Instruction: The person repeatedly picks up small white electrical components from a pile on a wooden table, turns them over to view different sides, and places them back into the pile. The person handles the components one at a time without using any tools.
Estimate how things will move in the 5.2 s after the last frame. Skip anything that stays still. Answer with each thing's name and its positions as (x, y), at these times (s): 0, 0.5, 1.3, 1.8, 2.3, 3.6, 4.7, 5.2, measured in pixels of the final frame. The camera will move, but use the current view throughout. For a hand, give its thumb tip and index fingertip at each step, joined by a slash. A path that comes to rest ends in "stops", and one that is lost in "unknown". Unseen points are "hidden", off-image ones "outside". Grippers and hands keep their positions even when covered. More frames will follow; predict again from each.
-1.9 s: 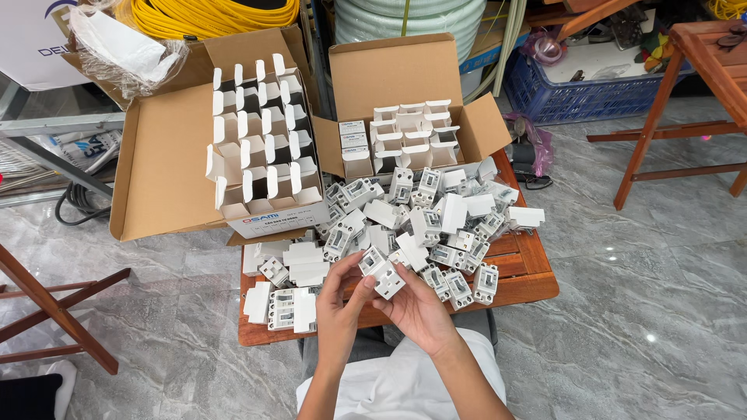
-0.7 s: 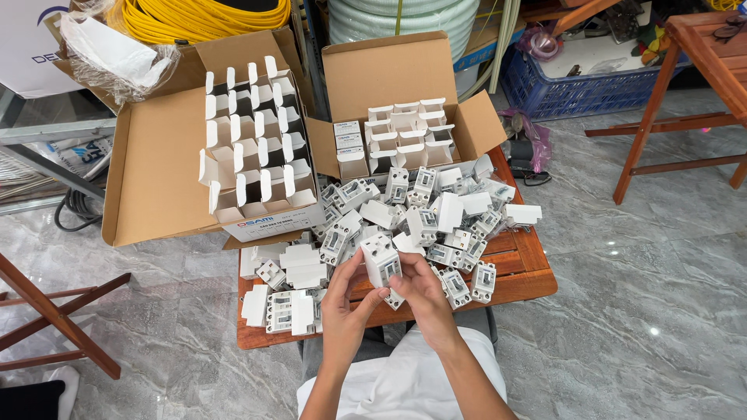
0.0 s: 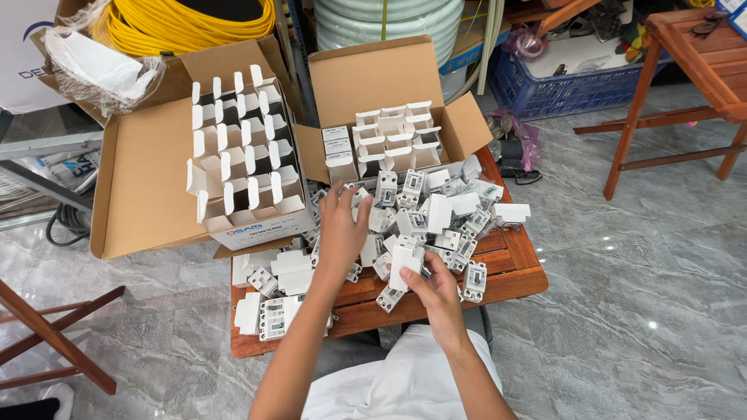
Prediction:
white circuit breaker: (405, 265) (420, 271) (413, 271) (358, 288) (346, 294) stops
small white cardboard box: (342, 173) (346, 170) (349, 288) (348, 305) (344, 305) (345, 298) stops
left hand: (368, 198)/(359, 187) (363, 167)/(341, 183) (365, 296)/(336, 266) (369, 317)/(341, 282) (360, 313)/(340, 280) (357, 311)/(337, 279) (353, 308)/(340, 281) (357, 303)/(338, 279)
right hand: (404, 270)/(406, 248) (419, 273)/(420, 254) (415, 282)/(420, 257) (354, 298)/(369, 273) (343, 304)/(346, 283) (344, 300)/(349, 279) (343, 299)/(349, 283) (350, 293)/(349, 285)

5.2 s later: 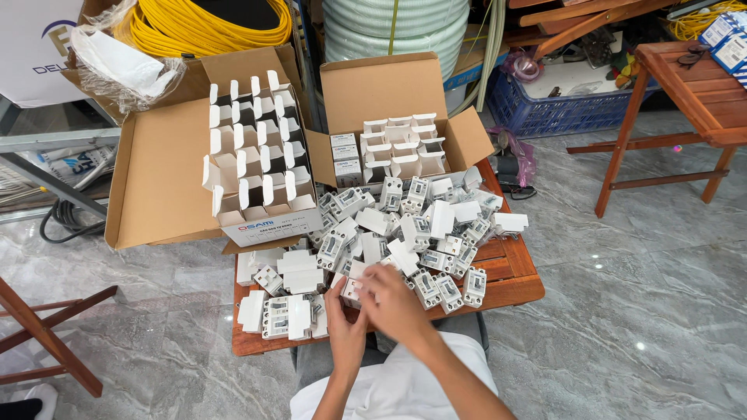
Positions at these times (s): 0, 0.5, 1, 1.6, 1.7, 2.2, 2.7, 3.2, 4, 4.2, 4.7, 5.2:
small white cardboard box: (354, 293) (355, 289) (355, 290) (355, 295) (356, 294) (359, 293) (362, 291) (357, 296) (356, 293) (357, 293) (366, 192) (352, 162)
small clear plastic packet: hidden (435, 187) (413, 216) (366, 285) hidden hidden hidden hidden hidden hidden hidden hidden
left hand: (363, 302)/(345, 278) (367, 298)/(346, 280) (370, 300)/(345, 280) (373, 308)/(343, 280) (372, 309)/(343, 281) (373, 307)/(320, 286) (369, 309)/(349, 283) (368, 310)/(345, 286) (362, 312)/(336, 286) (361, 314)/(339, 285) (382, 274)/(357, 247) (383, 216)/(356, 194)
right hand: (358, 290)/(357, 283) (427, 192)/(438, 194) (416, 211)/(414, 206) (378, 300)/(379, 305) (375, 304)/(377, 305) (389, 292)/(382, 285) (381, 307)/(372, 290) (364, 293)/(362, 278) (358, 304)/(356, 299) (359, 302)/(358, 298) (376, 201)/(373, 168) (352, 169)/(345, 149)

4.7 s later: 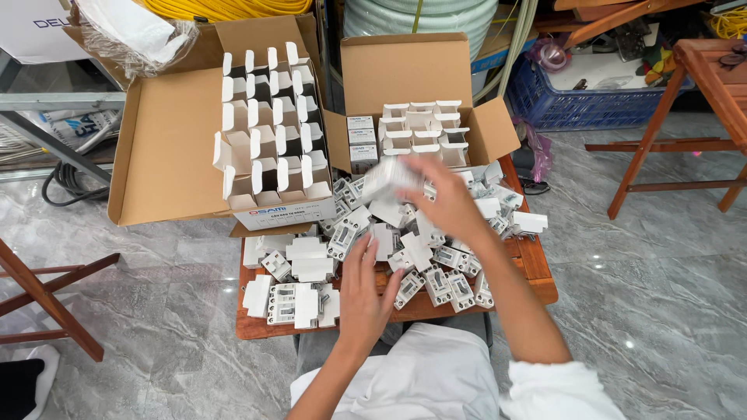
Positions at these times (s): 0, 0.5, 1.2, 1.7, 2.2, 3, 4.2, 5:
small white cardboard box: (390, 182) (372, 147) (365, 158) (367, 166) stops
white circuit breaker: (407, 289) (407, 289) (407, 289) (407, 289) (407, 289) (391, 269) (382, 250) (384, 255)
left hand: (401, 270)/(377, 240) (401, 207)/(375, 181) (399, 208)/(376, 187) (393, 213)/(378, 189) (372, 280)/(366, 262) (399, 291)/(380, 266) (382, 280)/(368, 255) (374, 282)/(370, 257)
right hand: (400, 193)/(399, 156) (372, 154)/(366, 132) (370, 169)/(369, 154) (376, 152)/(367, 144) (418, 248)/(409, 236) (410, 273)/(407, 246) (402, 252)/(393, 226) (403, 256)/(394, 235)

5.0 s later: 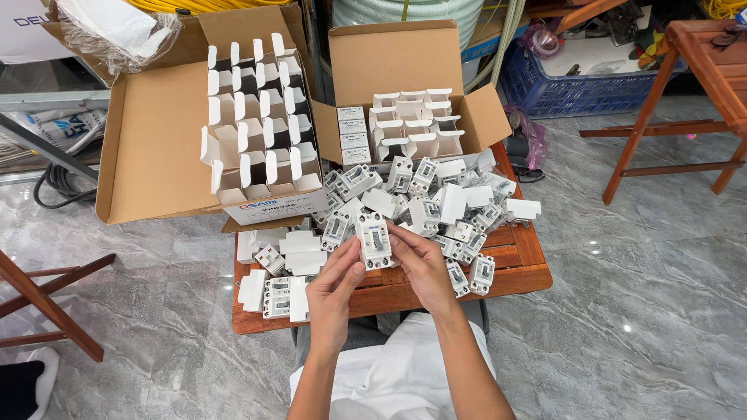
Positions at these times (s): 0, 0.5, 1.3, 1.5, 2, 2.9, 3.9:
right hand: (392, 241)/(383, 221) (389, 244)/(382, 219) (376, 273)/(382, 228) (379, 268)/(385, 230) (391, 250)/(382, 222) (393, 249)/(382, 221) (379, 274)/(372, 243)

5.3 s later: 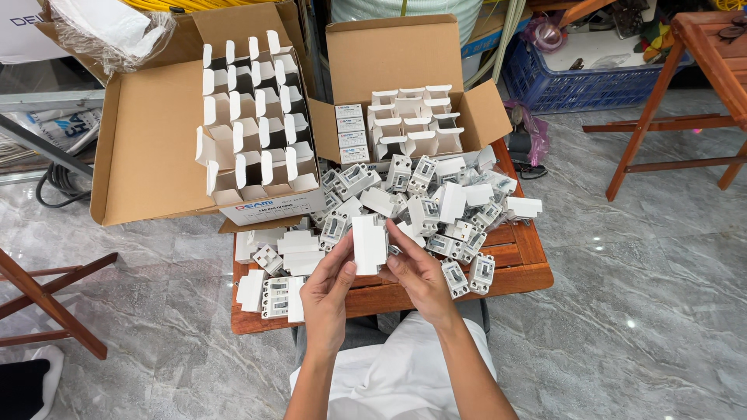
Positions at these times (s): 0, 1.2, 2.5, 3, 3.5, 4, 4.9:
left hand: (354, 266)/(349, 237) (368, 272)/(351, 233) (381, 282)/(355, 234) (381, 280)/(362, 236) (377, 280)/(366, 241) (380, 282)/(362, 237) (377, 280)/(369, 251)

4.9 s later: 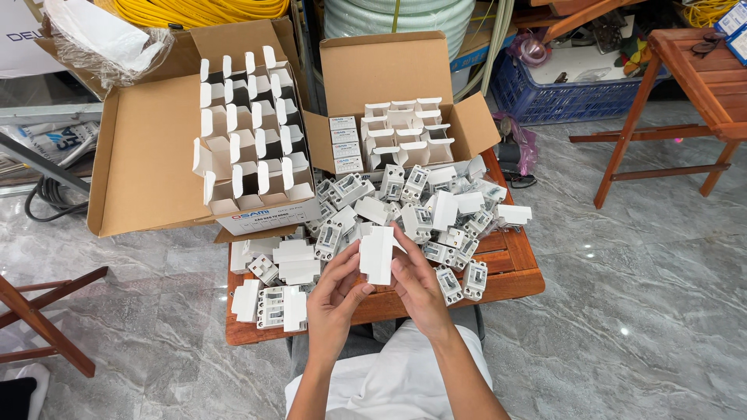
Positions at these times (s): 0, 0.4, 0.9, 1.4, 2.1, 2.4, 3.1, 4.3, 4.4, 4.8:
left hand: (371, 287)/(363, 258) (364, 284)/(361, 259) (360, 280)/(359, 254) (357, 275)/(354, 251) (373, 282)/(359, 245) (374, 285)/(364, 252) (363, 284)/(359, 257) (359, 280)/(366, 256) (361, 282)/(366, 257) (366, 284)/(368, 253)
right hand: (395, 264)/(394, 227) (389, 267)/(388, 228) (389, 272)/(387, 230) (391, 265)/(385, 236) (394, 259)/(381, 232) (392, 265)/(382, 231) (389, 272)/(371, 237) (396, 259)/(386, 231) (398, 256)/(382, 231) (398, 250)/(379, 239)

